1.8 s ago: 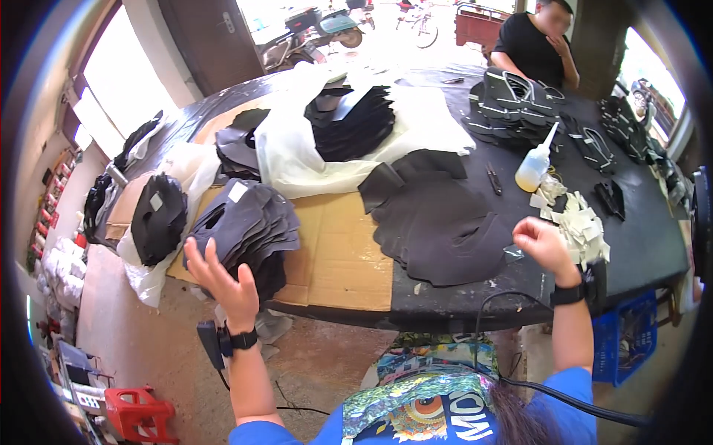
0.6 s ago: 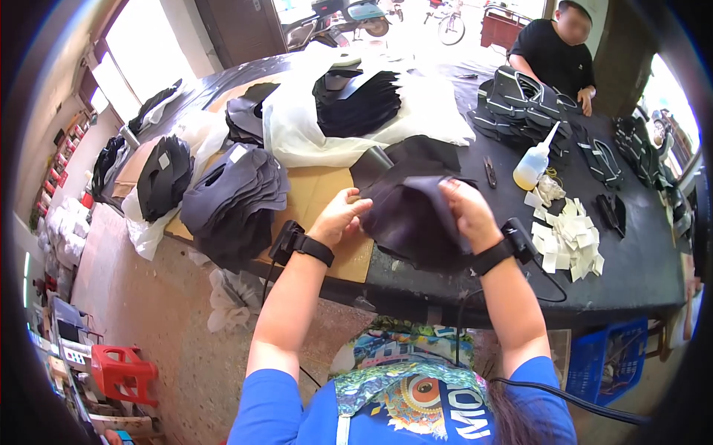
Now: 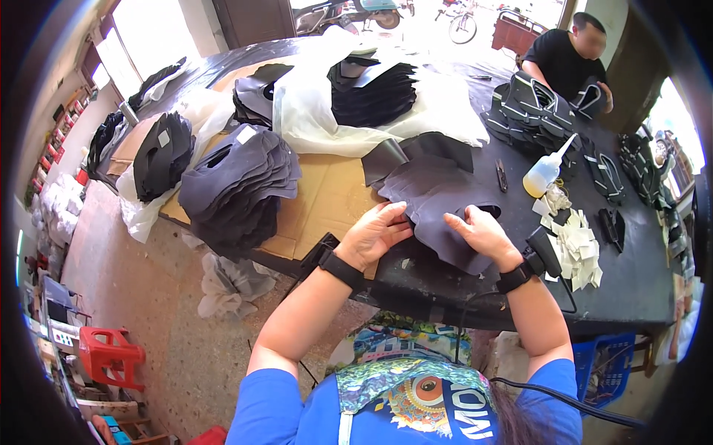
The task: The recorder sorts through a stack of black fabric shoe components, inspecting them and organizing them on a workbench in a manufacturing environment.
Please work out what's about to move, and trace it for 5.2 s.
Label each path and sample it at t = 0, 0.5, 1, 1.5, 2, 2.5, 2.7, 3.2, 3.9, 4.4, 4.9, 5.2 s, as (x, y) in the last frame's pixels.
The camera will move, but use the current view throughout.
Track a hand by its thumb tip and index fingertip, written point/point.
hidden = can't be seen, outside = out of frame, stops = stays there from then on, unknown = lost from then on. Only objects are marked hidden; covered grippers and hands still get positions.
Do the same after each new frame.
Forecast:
stack of dark gray fabric shoe uppers: (440, 211) (460, 209) (475, 194) (512, 208) (478, 276) (432, 255) (366, 272) (288, 278) (297, 276) (297, 275) (299, 257) (303, 263)
dark gray fabric shoe upper piece: hidden hidden (415, 186) (415, 186) (415, 186) (415, 186) (415, 186) (420, 198) (432, 217) (487, 179) (341, 276) (351, 271)
glossy black shoe upper piece: (384, 159) (384, 159) (384, 159) (384, 159) (384, 159) (384, 159) (384, 159) (384, 159) (402, 175) (464, 220) (405, 219) (405, 219)
left hand: (400, 204)/(405, 204) (422, 205)/(430, 210) (489, 169)/(500, 177) (531, 228)/(526, 164) (421, 189)/(445, 181) (396, 312)/(419, 245) (323, 272)/(356, 253) (219, 306)/(299, 279) (238, 294)/(299, 267) (245, 289)/(305, 260) (302, 305)/(334, 265) (306, 292)/(336, 258)
right hand: (445, 217)/(465, 219) (483, 175)/(461, 193) (509, 175)/(476, 184) (548, 207)/(494, 204) (538, 228)/(495, 213) (386, 278)/(370, 255) (341, 284)/(347, 263) (409, 196)/(420, 189) (421, 230)/(437, 222) (506, 156)/(479, 153) (355, 285)/(336, 264) (374, 247)/(346, 256)

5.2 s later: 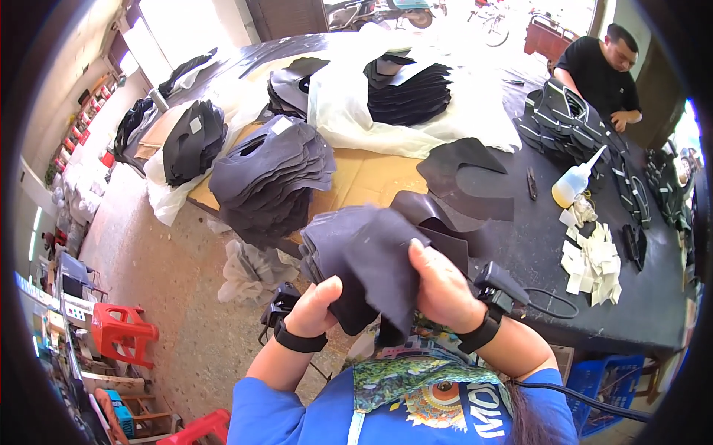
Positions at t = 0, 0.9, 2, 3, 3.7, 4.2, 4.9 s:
stack of dark gray fabric shoe uppers: (336, 256) (348, 262) (332, 272) (336, 268) (358, 261) (354, 260) (374, 262)
dark gray fabric shoe upper piece: (384, 267) (360, 276) (333, 294) hidden (360, 255) (357, 268) hidden
glossy black shoe upper piece: (440, 222) (440, 222) (487, 161) (390, 260) (381, 300) (403, 344) (390, 284)
left hand: (337, 285)/(367, 253) (293, 294)/(350, 260) (295, 284)/(348, 258) (324, 278)/(359, 253) (330, 283)/(382, 263) (341, 303)/(382, 279) (355, 306)/(410, 268)
right hand: (408, 245)/(379, 252) (448, 224)/(460, 207) (498, 163)/(493, 119) (396, 316)/(370, 286) (396, 307)/(387, 243) (447, 352)/(439, 335) (420, 269)/(408, 235)

